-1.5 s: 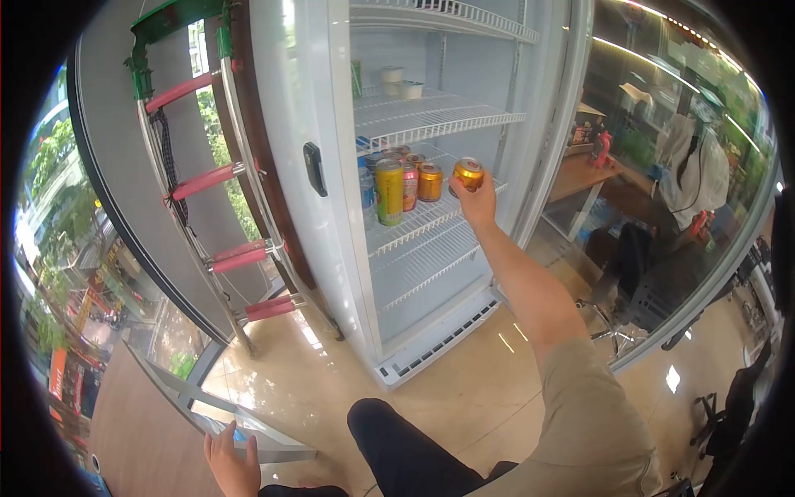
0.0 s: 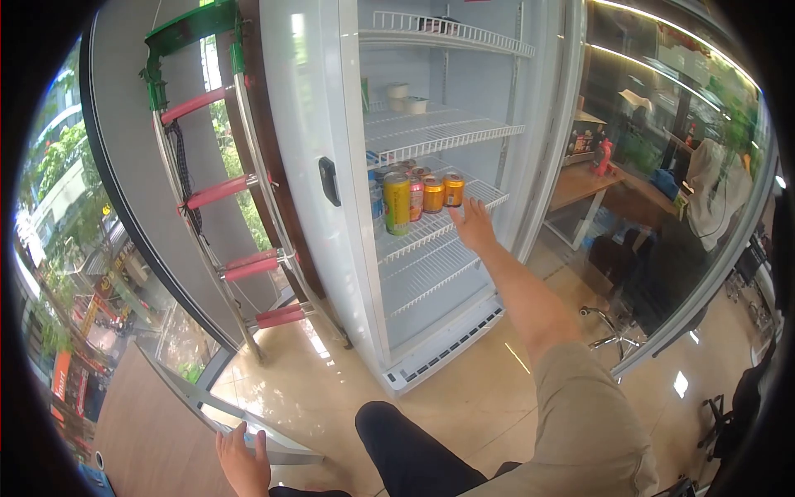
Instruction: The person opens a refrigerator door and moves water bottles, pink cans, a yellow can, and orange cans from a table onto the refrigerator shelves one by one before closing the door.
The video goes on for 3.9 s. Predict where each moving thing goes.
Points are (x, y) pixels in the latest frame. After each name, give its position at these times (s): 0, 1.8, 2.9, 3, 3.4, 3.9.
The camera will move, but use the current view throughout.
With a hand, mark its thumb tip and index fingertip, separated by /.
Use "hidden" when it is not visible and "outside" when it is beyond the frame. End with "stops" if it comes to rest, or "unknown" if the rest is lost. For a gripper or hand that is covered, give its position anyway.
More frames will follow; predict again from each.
glass refrigerator door: (656, 186) (663, 231) (517, 184) (504, 178) (479, 160) (473, 161)
right hand: (449, 213)/(466, 197) (713, 310)/(712, 304) (459, 344)/(458, 342) (433, 332)/(430, 326) (381, 292)/(367, 280) (371, 298)/(359, 278)

